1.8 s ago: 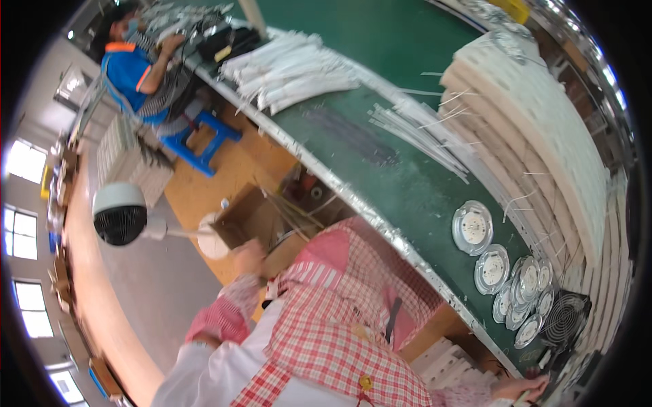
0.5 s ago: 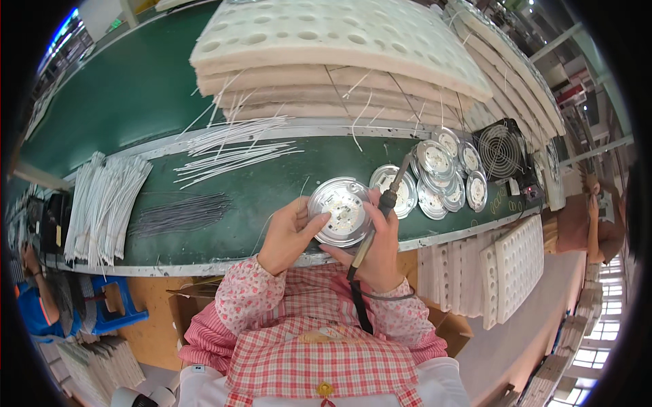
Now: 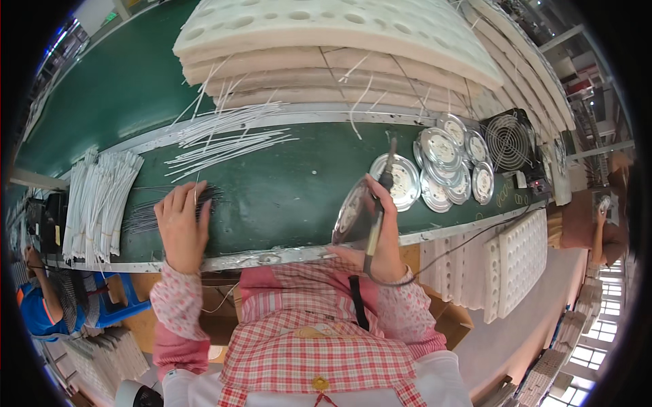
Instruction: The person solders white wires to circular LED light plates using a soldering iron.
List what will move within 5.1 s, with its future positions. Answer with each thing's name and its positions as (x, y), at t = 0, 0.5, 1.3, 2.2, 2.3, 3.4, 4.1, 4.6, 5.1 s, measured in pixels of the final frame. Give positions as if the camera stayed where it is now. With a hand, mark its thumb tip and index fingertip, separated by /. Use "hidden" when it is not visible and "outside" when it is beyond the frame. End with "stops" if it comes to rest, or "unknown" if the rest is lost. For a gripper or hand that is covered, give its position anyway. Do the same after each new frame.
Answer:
soldering iron: (380, 203) (399, 200) (391, 215) (363, 257) (363, 257) (360, 257) (371, 248) stops
round silver LED plate: (351, 212) (360, 212) (316, 212) stops
thin silver solder wire: (197, 187) (204, 198) (260, 184) (273, 219) (273, 219) (275, 218) (277, 218) (276, 219) (264, 193)
left hand: (210, 202)/(210, 186) (244, 190)/(252, 175) (303, 197)/(303, 179) (315, 222)/(304, 226) (315, 222)/(304, 226) (315, 222)/(303, 228) (318, 222)/(305, 226) (317, 224)/(304, 226) (315, 213)/(312, 208)
right hand: (330, 251)/(373, 183) (346, 253)/(394, 182) (354, 235)/(379, 207) (358, 254)/(355, 243) (358, 254)/(354, 243) (354, 261)/(346, 244) (360, 246)/(352, 237) (356, 254)/(349, 240) (359, 248)/(350, 238)

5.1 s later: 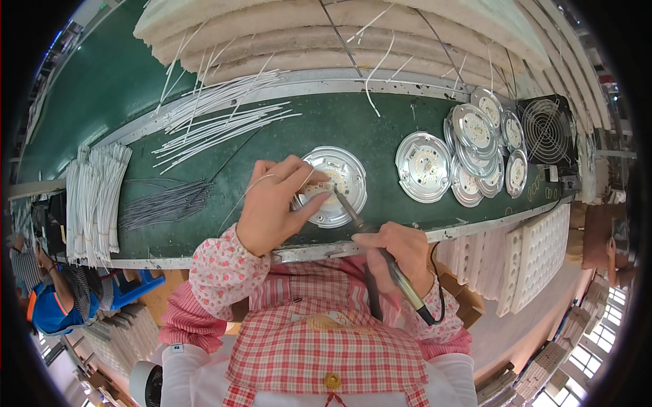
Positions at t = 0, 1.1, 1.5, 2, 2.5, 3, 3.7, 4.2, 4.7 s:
soldering iron: (379, 249) (371, 208) (389, 206) (405, 221) (433, 230) (358, 267) (353, 261) (368, 254) (365, 251)
round silver LED plate: (329, 186) (328, 183) (343, 204) (350, 222) (311, 192) (316, 193) (319, 188) stops
thin silver solder wire: (260, 179) (267, 166) (282, 155) (296, 184) (267, 193) (243, 200) (254, 198) (261, 195) (249, 180)
left hand: (321, 201)/(318, 195) (318, 191)/(315, 185) (322, 184)/(328, 181) (303, 212)/(331, 200) (314, 224)/(309, 216) (295, 224)/(289, 216) (303, 213)/(303, 208) (308, 209)/(306, 204) (306, 200)/(307, 185)
right hand: (370, 246)/(360, 237) (335, 230)/(360, 190) (331, 234)/(389, 175) (346, 250)/(399, 183) (410, 228)/(430, 207) (350, 265)/(346, 253) (350, 261)/(338, 248) (362, 251)/(349, 240) (362, 251)/(349, 240)

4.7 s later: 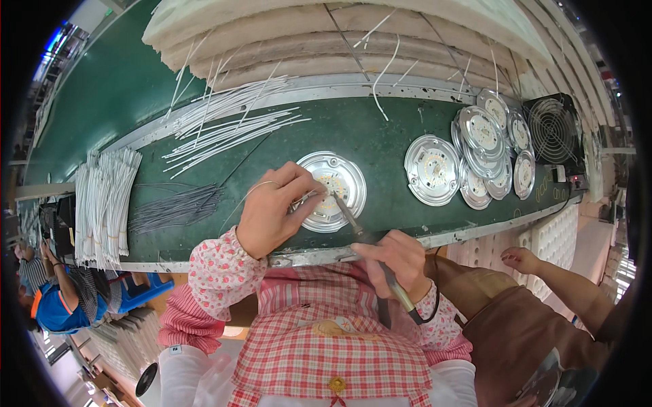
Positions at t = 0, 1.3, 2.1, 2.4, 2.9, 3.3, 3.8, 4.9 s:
soldering iron: (375, 254) (376, 252) (370, 253) (368, 256) (359, 260) (364, 258) (367, 255) (353, 265)
thin silver solder wire: (260, 184) (262, 182) (266, 197) (266, 198) (265, 198) (248, 178) (252, 180) (257, 187)
right hand: (372, 255)/(359, 243) (373, 255)/(361, 243) (362, 257)/(351, 245) (362, 258)/(351, 246) (356, 262)/(343, 251) (357, 258)/(346, 249) (360, 259)/(348, 250) (346, 263)/(337, 253)

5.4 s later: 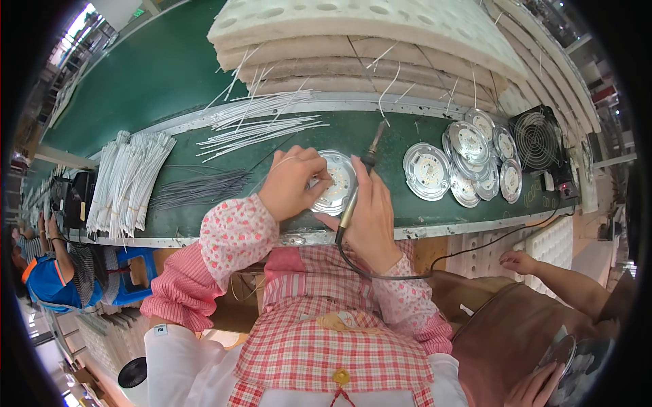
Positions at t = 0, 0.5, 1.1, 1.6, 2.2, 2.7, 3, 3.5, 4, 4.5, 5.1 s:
soldering iron: (361, 178) (388, 195) (389, 203) (387, 207) (418, 214) (450, 250) (429, 230) (432, 225) (451, 246) (439, 235) (406, 248)
round silver LED plate: (331, 183) (347, 192) (355, 197) (351, 197) (352, 144) (368, 123) stops
round silver LED plate: (427, 171) (427, 171) (427, 171) (427, 171) (427, 171) (389, 178) (388, 181) (387, 181) (387, 180) (381, 173) (391, 179)
thin silver solder wire: (280, 162) (288, 157) (290, 172) (275, 171) (280, 136) (328, 152) (319, 181) (324, 180) hidden hidden hidden
left hand: (324, 183)/(320, 179) (334, 181)/(337, 183) (337, 198)/(343, 193) (321, 188)/(327, 174) (331, 132)/(325, 113) (375, 187)/(387, 171) (373, 192)/(375, 178) (372, 192)/(377, 183) (366, 178)/(368, 180) (369, 171)/(364, 171) (372, 224)/(374, 211)
right hand: (327, 211)/(358, 162) (340, 212)/(383, 166) (343, 217)/(386, 179) (337, 223)/(384, 183) (385, 218)/(421, 195) (440, 241)/(443, 230) (419, 222)/(418, 214) (425, 218)/(418, 213) (442, 220)/(438, 212) (435, 220)/(443, 209) (394, 235)/(405, 219)

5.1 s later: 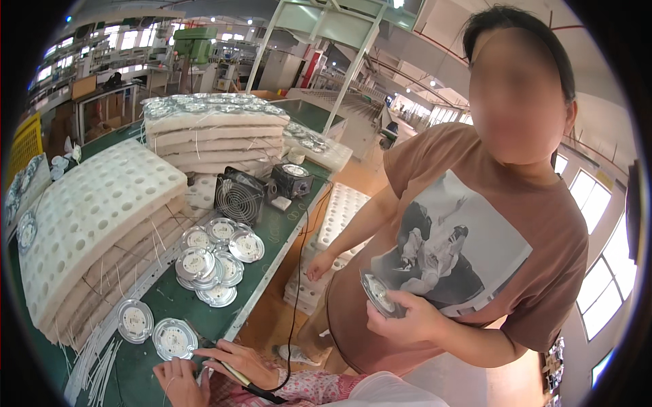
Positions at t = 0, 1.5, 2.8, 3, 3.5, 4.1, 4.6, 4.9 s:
soldering iron: (226, 364) (213, 325) (180, 343) (188, 340) (188, 341) (186, 348) (185, 352) (194, 351)
round silver LED plate: (134, 321) (141, 321) (165, 355) (173, 352) (173, 351) (169, 364) stops
round silver LED plate: (174, 340) (183, 331) (201, 313) stops
thin silver solder wire: hidden (121, 345) (126, 396) (145, 387) (146, 389) (144, 396) (142, 391) (133, 386)
thin dark grey wire: hidden hidden hidden (166, 368) (165, 371) (163, 380) outside hidden
left hand: (199, 373)/(188, 367) (157, 333)/(125, 317) (145, 379)/(139, 376) (175, 366)/(170, 362) (177, 365)/(172, 358) (176, 374)/(171, 365) (178, 365)/(166, 370) (160, 367)/(149, 368)
right hand: (212, 366)/(203, 353) (201, 342)/(192, 312) (187, 378)/(162, 330) (195, 364)/(176, 330) (197, 357)/(175, 333) (194, 401)/(169, 340) (182, 392)/(168, 340) (198, 384)/(180, 347)

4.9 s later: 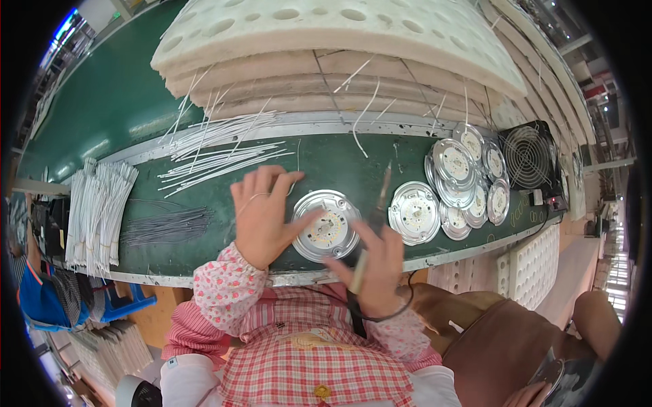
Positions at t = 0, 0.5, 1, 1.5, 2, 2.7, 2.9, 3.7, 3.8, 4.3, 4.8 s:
soldering iron: (369, 239) (384, 264) (393, 254) (391, 255) (354, 242) (381, 276) (389, 263) (384, 258) (394, 236) (378, 230) (386, 238)
round silver LED plate: (326, 226) (328, 225) (328, 224) (328, 224) (327, 232) (348, 243) (364, 226) (343, 242) (343, 239) (344, 237) (337, 229)
thin silver solder wire: (252, 199) (252, 221) (256, 224) (253, 242) (254, 237) (257, 229) (237, 229) (265, 226) (273, 217) (275, 218) (270, 207)
white wire: hidden hidden hidden hidden hidden (243, 227) (282, 234) (263, 241) (266, 239) (270, 239) (245, 249)
left hand: (310, 211)/(296, 201) (310, 246)/(301, 249) (318, 242)/(310, 243) (299, 240)/(319, 220) (294, 212)/(304, 191) (301, 234)/(303, 232) (300, 238)/(302, 227) (323, 245)/(328, 234) (323, 242)/(327, 233) (325, 239)/(329, 227) (337, 227)/(328, 214)
right hand: (328, 262)/(361, 222) (373, 265)/(366, 255) (379, 254)/(368, 245) (380, 251)/(369, 244) (321, 269)/(343, 222) (369, 267)/(376, 241) (365, 254)/(380, 232) (329, 281)/(375, 230) (336, 273)/(391, 212) (327, 275)/(376, 199) (333, 249)/(392, 207)

